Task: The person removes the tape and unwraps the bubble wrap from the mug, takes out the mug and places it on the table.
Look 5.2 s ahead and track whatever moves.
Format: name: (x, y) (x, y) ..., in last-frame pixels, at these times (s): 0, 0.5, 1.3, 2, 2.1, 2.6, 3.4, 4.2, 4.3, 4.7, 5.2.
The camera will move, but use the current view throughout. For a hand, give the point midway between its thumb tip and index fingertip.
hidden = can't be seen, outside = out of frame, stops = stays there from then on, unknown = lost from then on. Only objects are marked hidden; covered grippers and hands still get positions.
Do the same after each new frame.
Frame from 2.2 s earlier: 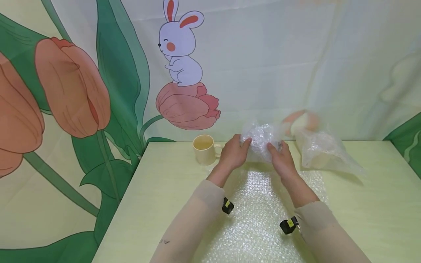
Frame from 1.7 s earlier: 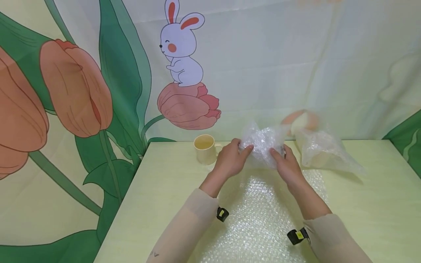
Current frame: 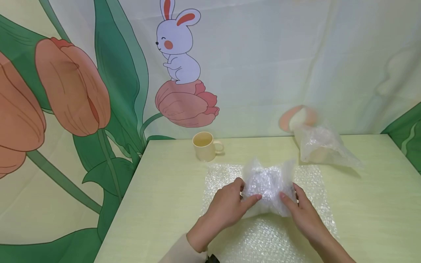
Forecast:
bubble wrap sheet: (268, 189) (267, 194) (269, 194) (270, 192) (271, 193) (275, 194) (279, 194) stops
left hand: (244, 188) (243, 194) (249, 192) (254, 188) (254, 188) (260, 190) (267, 192) (270, 194) stops
right hand: (272, 180) (270, 186) (269, 183) (262, 187) (261, 187) (259, 188) (263, 189) (262, 191) stops

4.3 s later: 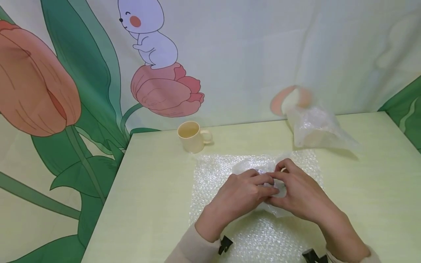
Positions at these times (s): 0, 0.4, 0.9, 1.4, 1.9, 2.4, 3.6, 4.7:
bubble wrap sheet: (270, 186) (272, 187) (271, 186) (272, 186) (271, 186) (271, 186) (262, 191) (249, 192)
left hand: (262, 188) (262, 186) (262, 186) (262, 186) (262, 185) (261, 184) (244, 169) (200, 170)

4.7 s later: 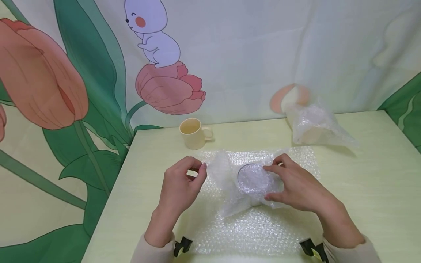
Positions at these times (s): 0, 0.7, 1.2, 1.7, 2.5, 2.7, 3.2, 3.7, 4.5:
left hand: (200, 164) (186, 164) (201, 168) (223, 184) stops

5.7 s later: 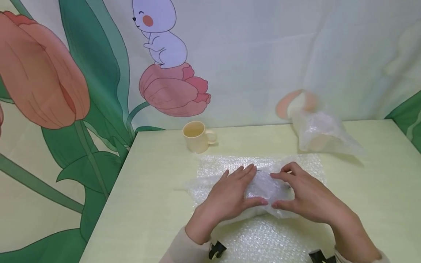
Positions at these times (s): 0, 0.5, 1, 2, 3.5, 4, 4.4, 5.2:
bubble wrap sheet: (261, 191) (262, 191) (262, 190) (270, 191) (266, 193) stops
right hand: (260, 183) (258, 179) (260, 177) (283, 169) (272, 188) (274, 189) (275, 189) (276, 187)

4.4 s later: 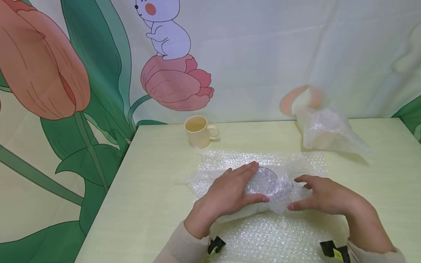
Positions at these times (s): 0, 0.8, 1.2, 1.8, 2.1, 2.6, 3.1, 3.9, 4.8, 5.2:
right hand: (277, 186) (279, 184) (280, 183) (278, 183) (278, 179) (275, 170) (277, 173) (279, 175) (283, 174) (279, 166)

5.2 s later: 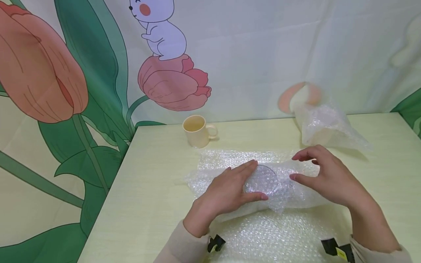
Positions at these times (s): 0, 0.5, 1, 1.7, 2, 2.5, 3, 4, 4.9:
bubble wrap sheet: (268, 189) (267, 188) (267, 188) (267, 188) (267, 189) (266, 189) (266, 188) (262, 189) (259, 177)
right hand: (278, 164) (263, 183) (265, 182) (266, 182) (266, 182) (267, 178) (268, 173) (270, 160) (270, 144)

